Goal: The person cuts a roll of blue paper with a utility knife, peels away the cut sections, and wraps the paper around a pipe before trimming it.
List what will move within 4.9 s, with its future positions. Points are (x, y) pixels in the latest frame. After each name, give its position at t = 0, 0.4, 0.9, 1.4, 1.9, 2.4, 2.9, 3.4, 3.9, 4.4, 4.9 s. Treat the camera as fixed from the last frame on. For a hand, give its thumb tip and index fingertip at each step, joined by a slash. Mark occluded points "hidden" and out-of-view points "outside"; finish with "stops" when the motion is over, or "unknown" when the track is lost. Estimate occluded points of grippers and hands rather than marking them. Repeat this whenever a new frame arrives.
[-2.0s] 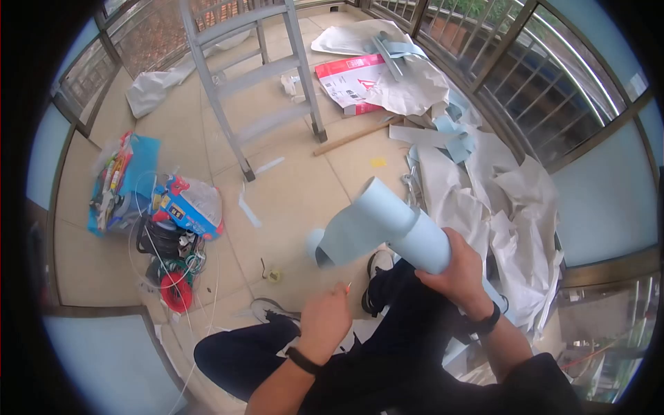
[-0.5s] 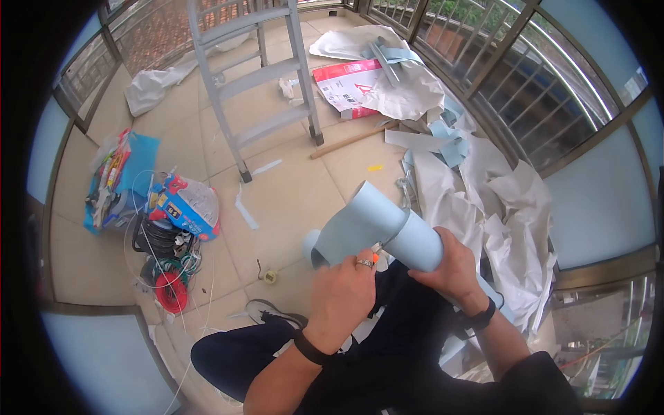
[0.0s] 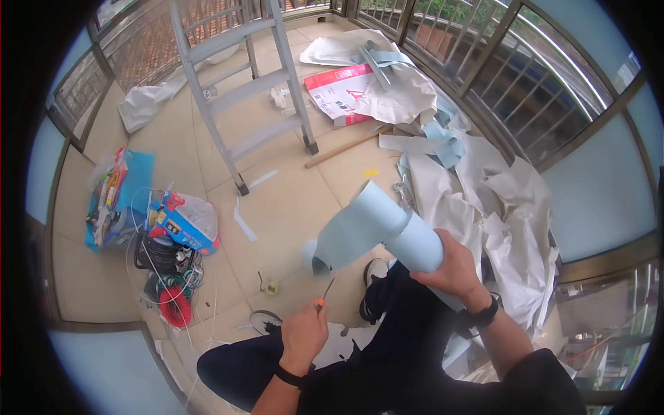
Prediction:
roll of light blue paper: (418, 245) (412, 257) (407, 268) (412, 259) (425, 268) (430, 264) (416, 265) (414, 257) stops
orange and black utility knife: (321, 303) (317, 244) (297, 210) (293, 207) (316, 220) (284, 222) (327, 219) (322, 215) (366, 267) (371, 275) (342, 295)
left hand: (323, 314)/(317, 307) (333, 257)/(320, 239) (322, 226)/(309, 205) (307, 213)/(288, 198) (319, 219)/(311, 200) (295, 239)/(288, 212) (345, 242)/(339, 217) (338, 232)/(327, 207) (367, 276)/(359, 261) (371, 284)/(364, 274) (346, 301)/(339, 291)
right hand: (417, 274)/(434, 234) (411, 283)/(423, 240) (405, 287)/(417, 250) (412, 286)/(422, 242) (448, 303)/(413, 263) (440, 289)/(415, 254) (422, 293)/(416, 251) (418, 285)/(425, 236) (417, 286)/(418, 238) (418, 287)/(418, 241) unknown

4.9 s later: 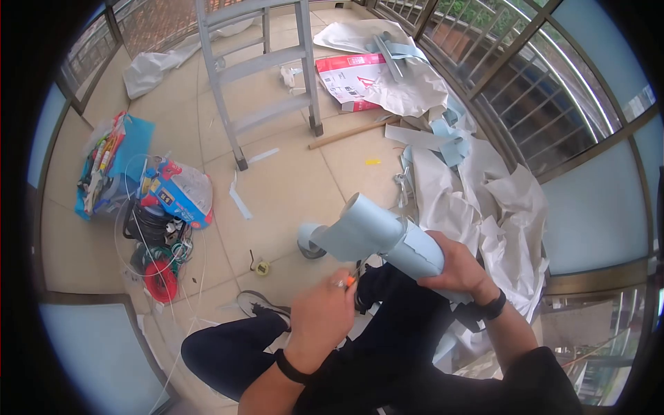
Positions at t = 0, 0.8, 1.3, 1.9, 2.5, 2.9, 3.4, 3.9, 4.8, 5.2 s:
roll of light blue paper: (422, 249) (426, 247) (424, 252) (421, 248) (425, 248) (417, 261) (414, 264) (416, 271) (420, 243) (417, 256)
orange and black utility knife: (350, 280) (342, 300) (377, 270) (366, 272) (327, 299) (320, 246) (308, 226) (298, 243) (319, 232) (365, 263)
left hand: (353, 287)/(346, 275) (339, 307)/(335, 295) (377, 276)/(373, 263) (366, 279)/(360, 265) (331, 306)/(323, 298) (339, 256)/(326, 229) (336, 246)/(325, 209) (320, 256)/(302, 232) (336, 238)/(326, 225) (366, 273)/(360, 256)

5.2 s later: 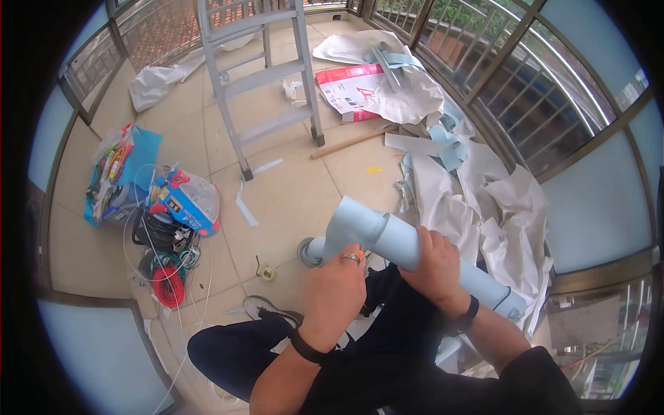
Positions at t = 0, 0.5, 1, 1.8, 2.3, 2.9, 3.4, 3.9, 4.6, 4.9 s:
roll of light blue paper: (411, 250) (410, 246) (411, 244) (413, 244) (415, 242) (416, 240) (422, 234) (417, 244) (415, 259) (422, 266)
orange and black utility knife: (360, 255) (366, 257) (370, 250) (370, 252) (347, 292) (376, 249) (336, 297) (314, 247) (365, 263) (365, 267)
left hand: (361, 265)/(356, 249) (365, 272)/(358, 261) (368, 267)/(362, 255) (369, 269)/(363, 257) (348, 302)/(344, 299) (372, 267)/(369, 252) (339, 310)/(333, 301) (334, 256)/(324, 241) (386, 266)/(368, 256) (385, 269)/(371, 260)
right hand: (406, 261)/(419, 229) (410, 257)/(419, 226) (411, 256)/(421, 224) (409, 261)/(424, 227) (413, 262)/(426, 227) (412, 262)/(426, 225) (417, 262)/(432, 224) (413, 266)/(426, 228) (404, 283)/(428, 233) (428, 271)/(421, 252)

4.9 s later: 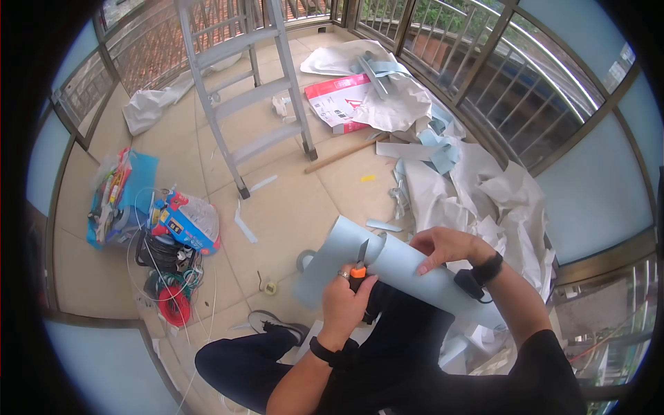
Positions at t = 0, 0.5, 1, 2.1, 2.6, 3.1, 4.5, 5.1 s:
roll of light blue paper: (413, 271) (407, 259) (406, 242) (405, 242) (408, 252) (404, 252) (400, 249) (396, 248)
orange and black utility knife: (357, 275) (353, 272) (354, 272) (336, 311) (367, 268) (337, 298) (347, 275) (360, 262)
left hand: (376, 276)/(362, 268) (373, 273)/(363, 264) (357, 278)/(351, 261) (337, 319)/(332, 317) (364, 281)/(362, 273) (344, 304)/(335, 290) (352, 278)/(344, 266) (360, 275)/(351, 270)
right hand: (418, 275)/(412, 257) (412, 289)/(398, 256) (406, 268)/(417, 236) (403, 268)/(418, 233) (405, 276)/(415, 237) (398, 275)/(411, 239) (400, 269)/(401, 227) (398, 268)/(397, 228)

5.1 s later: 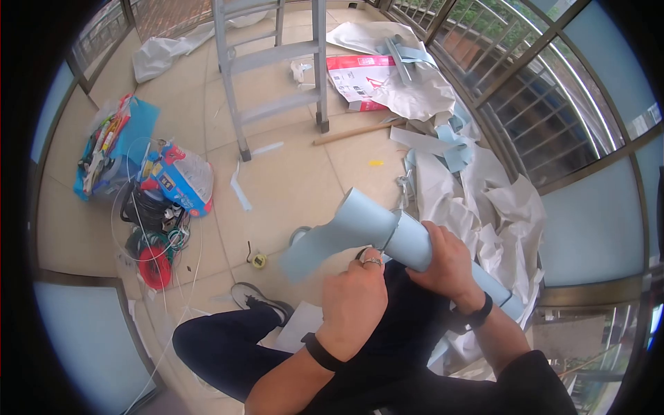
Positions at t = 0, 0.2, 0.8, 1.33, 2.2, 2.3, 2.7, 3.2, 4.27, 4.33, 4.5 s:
roll of light blue paper: (417, 246) (418, 244) (420, 246) (425, 234) (420, 250) (421, 250) (421, 248) (416, 247) (412, 271) (412, 271) (407, 266)
orange and black utility knife: (380, 255) (353, 281) (387, 252) (322, 293) (287, 151) (283, 160) (330, 218) (339, 162) (347, 265) (345, 266) (347, 273)
left hand: (378, 270)/(368, 263) (352, 290)/(344, 285) (384, 265)/(373, 260) (329, 298)/(319, 293) (306, 167)/(292, 148) (293, 172)/(278, 155) (353, 233)/(338, 209) (362, 182)/(351, 157) (376, 274)/(344, 250) (374, 277)/(343, 253) (375, 281)/(345, 257)
right hand: (414, 266)/(423, 224) (416, 266)/(426, 222) (416, 268)/(427, 225) (419, 261)/(437, 218) (417, 272)/(430, 231) (418, 272)/(431, 230) (416, 268)/(430, 225) (412, 267)/(424, 226) (417, 289)/(428, 246) (415, 287)/(425, 245) (403, 294)/(416, 249)

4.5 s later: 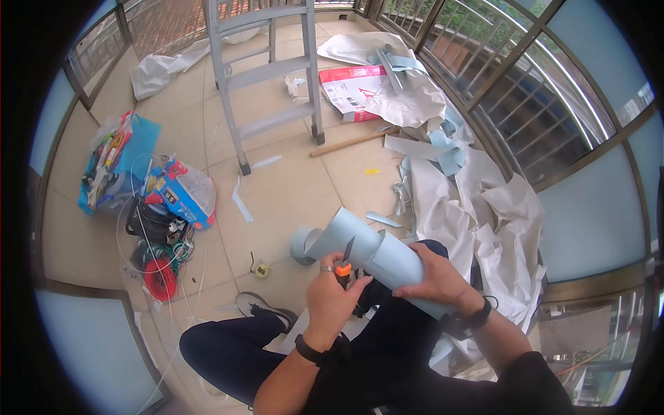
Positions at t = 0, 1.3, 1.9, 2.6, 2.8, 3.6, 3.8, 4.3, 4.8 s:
roll of light blue paper: (399, 264) (404, 257) (406, 253) (420, 236) (413, 246) (416, 240) (419, 240) (417, 249) (414, 251)
orange and black utility knife: (342, 272) (365, 264) (344, 283) (326, 301) (351, 283) (339, 297) (342, 293) (368, 271) (318, 245)
left hand: (369, 279)/(340, 257) (364, 278)/(357, 270) (344, 292)/(338, 281) (326, 309)/(320, 303) (346, 291)/(347, 276) (340, 299)/(334, 295) (340, 301)/(335, 293) (367, 277)/(366, 263) (330, 249)/(317, 230)
right hand: (397, 290)/(407, 247) (402, 270)/(412, 238) (402, 274)/(416, 235) (417, 265)/(434, 226) (411, 270)/(423, 230) (413, 268)/(425, 225) (417, 269)/(432, 228) (416, 276)/(428, 234) (411, 278)/(420, 234)

